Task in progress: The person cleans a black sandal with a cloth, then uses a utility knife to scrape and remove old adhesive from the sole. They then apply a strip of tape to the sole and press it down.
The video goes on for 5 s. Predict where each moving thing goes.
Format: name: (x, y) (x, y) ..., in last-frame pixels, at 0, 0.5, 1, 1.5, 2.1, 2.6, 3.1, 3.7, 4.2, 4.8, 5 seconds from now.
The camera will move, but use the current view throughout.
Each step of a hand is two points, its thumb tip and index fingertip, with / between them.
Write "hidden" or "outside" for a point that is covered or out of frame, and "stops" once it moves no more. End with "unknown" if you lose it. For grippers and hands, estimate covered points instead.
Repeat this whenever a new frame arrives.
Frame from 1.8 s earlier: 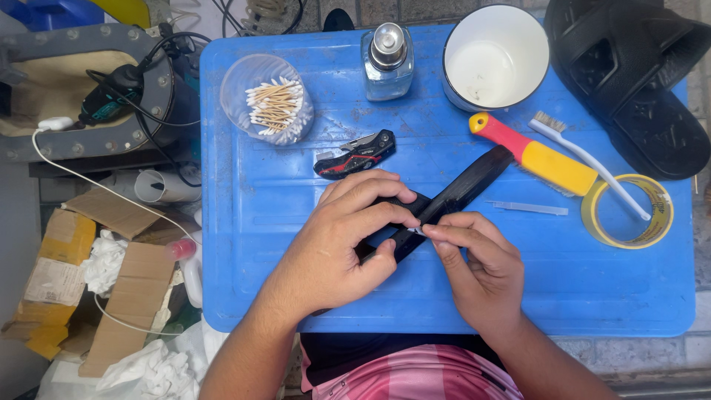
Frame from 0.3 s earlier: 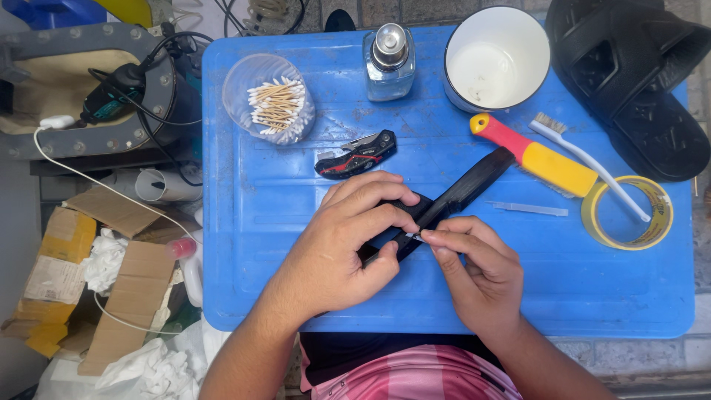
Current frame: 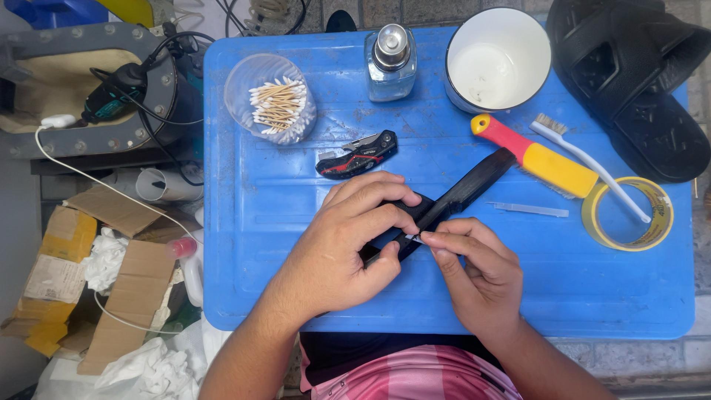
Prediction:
black sandal with loop strap: (413, 226) (415, 226) (420, 227) (416, 228) (403, 221) (396, 225) (408, 227) (433, 250) (431, 243) (393, 220) (392, 221)
small razor blade: (414, 237) (410, 242) (404, 256) (457, 234) (469, 238) (460, 239) (497, 227) (491, 241) (509, 219) (520, 201) (516, 204)
left hand: (392, 252)/(407, 232) (393, 252)/(404, 236) (386, 254)/(403, 234) (378, 248)/(396, 240) (373, 247)/(369, 220) (363, 245)/(372, 220) (368, 320)/(354, 239) (390, 306)/(372, 276) (376, 288)/(360, 260) (313, 244)/(299, 214) (315, 248)/(309, 217)
right hand: (434, 249)/(427, 234) (431, 254)/(424, 239) (425, 265)/(415, 254) (467, 253)/(468, 227) (464, 255)/(468, 237) (463, 255)/(464, 237) (485, 245)/(497, 230) (488, 262)/(492, 242) (512, 234)/(518, 216) (523, 214)/(529, 196) (519, 217)/(527, 199)

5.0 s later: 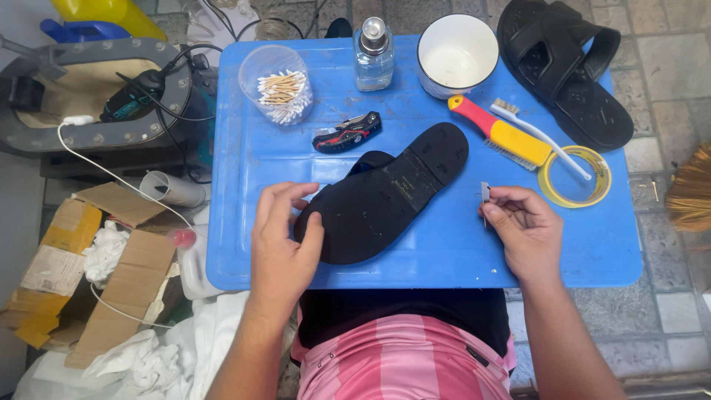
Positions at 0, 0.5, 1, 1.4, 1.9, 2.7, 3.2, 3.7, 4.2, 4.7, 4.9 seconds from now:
black sandal with loop strap: (381, 197) (396, 189) (382, 183) (385, 192) (383, 198) (387, 204) (393, 204) (377, 207) (350, 192) (342, 169) (333, 173)
small razor blade: (484, 198) (482, 200) (491, 203) (492, 199) (488, 200) (477, 202) (443, 182) (428, 172) (445, 172) (440, 169) (433, 180)
left hand: (316, 219)/(313, 190) (383, 259)/(357, 179) (369, 260)/(345, 179) (367, 268)/(353, 187) (361, 266)/(351, 190) (363, 271)/(360, 193) (375, 278)/(367, 196) (353, 273)/(345, 194) (361, 240)/(270, 167) (348, 219)/(249, 147) (342, 226)/(246, 156)
right hand: (488, 208)/(493, 193) (485, 212)/(490, 195) (494, 215)/(500, 197) (494, 212)/(500, 194) (491, 213)/(497, 196) (479, 217)/(486, 197) (451, 197)/(453, 180) (441, 185)/(438, 164) (454, 174)/(449, 158) (452, 168)/(446, 155) (444, 182)/(438, 168)

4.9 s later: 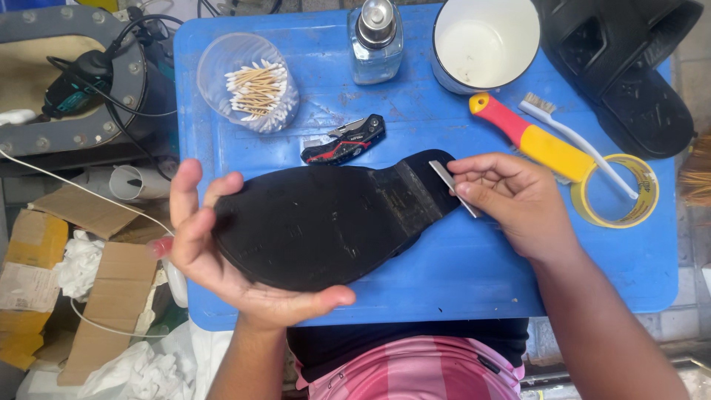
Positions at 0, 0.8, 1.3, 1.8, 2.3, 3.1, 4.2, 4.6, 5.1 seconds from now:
black sandal with loop strap: (333, 220) (361, 227) (366, 246) (372, 262) (372, 267) (395, 207) (373, 225) stops
small razor blade: (450, 184) (425, 186) (419, 192) (412, 200) (406, 201) (443, 220) (422, 206) stops
left hand: (350, 289)/(209, 213) (322, 238)/(307, 200) (357, 232)/(334, 220) (361, 242)/(332, 232) (385, 241)/(374, 190) (384, 243)/(390, 200) (392, 246)/(416, 192) stops
right hand: (465, 189)/(456, 168) (436, 204)/(435, 180) (433, 209)/(431, 186) (428, 214)/(422, 194) (424, 214)/(414, 192) (448, 224)/(448, 213) (443, 222)/(436, 203) stops

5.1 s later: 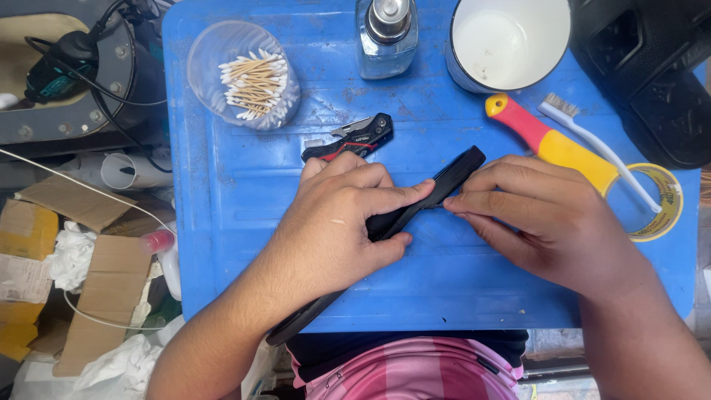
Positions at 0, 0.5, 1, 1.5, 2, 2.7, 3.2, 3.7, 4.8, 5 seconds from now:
black sandal with loop strap: (387, 224) (386, 224) (385, 224) (385, 224) (383, 226) (382, 227) (382, 223) (384, 220) (360, 220) (357, 214)
small razor blade: (438, 206) (436, 205) (436, 205) (435, 205) (437, 207) (435, 207) (436, 208) (432, 201) (464, 184) (467, 186)
left hand: (406, 248)/(433, 189) (405, 246)/(433, 189) (405, 246)/(433, 189) (405, 247)/(433, 189) (405, 248)/(430, 202) (403, 246)/(427, 209) (402, 238)/(412, 183) (402, 239)/(425, 175) (313, 288)/(341, 214) (304, 276)/(317, 212)
right hand: (463, 223)/(454, 202) (463, 223)/(453, 203) (460, 222)/(453, 203) (461, 223)/(454, 204) (461, 226)/(450, 205) (459, 226)/(450, 207) (457, 219)/(451, 204) (459, 218)/(450, 197) (458, 185)/(459, 179) (463, 188)/(464, 182)

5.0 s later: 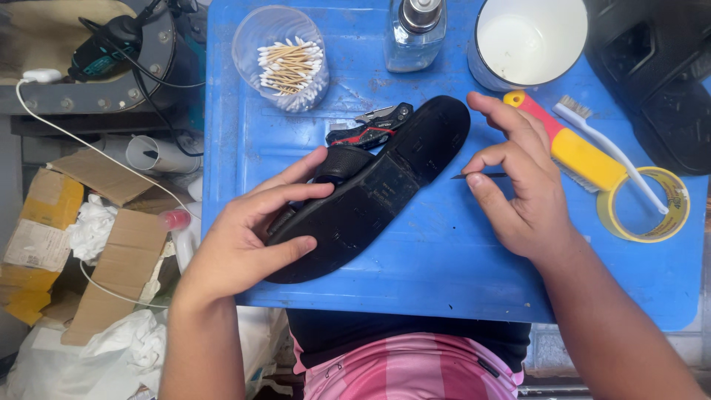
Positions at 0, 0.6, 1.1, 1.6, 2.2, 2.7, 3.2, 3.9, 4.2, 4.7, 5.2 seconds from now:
black sandal with loop strap: (367, 194) (333, 190) (363, 162) (385, 174) (381, 182) (382, 181) (382, 182) (386, 180) stops
small razor blade: (473, 176) (458, 177) (487, 173) (494, 168) (490, 169) stops
left hand: (312, 250)/(330, 189) (284, 203)/(263, 157) (362, 202)/(337, 146) (368, 206)/(263, 154) (368, 219)/(317, 189) (372, 222)/(325, 191) (372, 221)/(327, 190) (376, 220)/(331, 187) stops
right hand: (469, 178)/(471, 172) (468, 180)/(467, 176) (497, 181)/(497, 171) (500, 177)/(506, 160) (502, 177)/(502, 159) (503, 176)/(501, 159) (503, 177)/(502, 159) stops

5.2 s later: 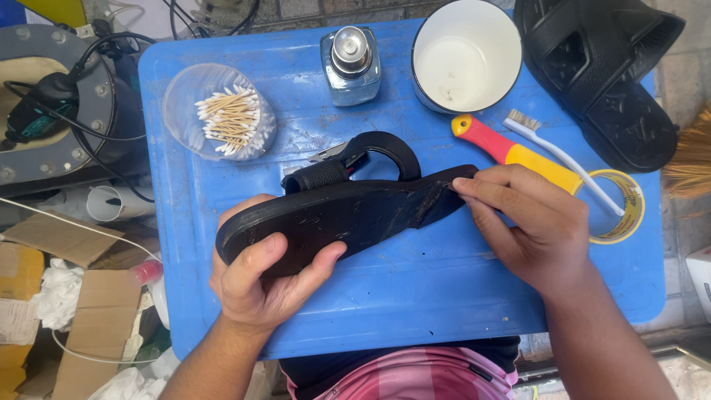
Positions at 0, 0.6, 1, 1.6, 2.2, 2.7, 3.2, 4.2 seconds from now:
small razor blade: (450, 187) (452, 189) (452, 188) (450, 189) (449, 189) (448, 190) (448, 189) (440, 199)
right hand: (467, 197)/(464, 179) (469, 197)/(465, 179) (469, 198)/(465, 181) (468, 199)/(462, 183) (463, 199)/(460, 184) (462, 199)/(459, 184) (462, 200)/(459, 185) (457, 206)/(453, 192)

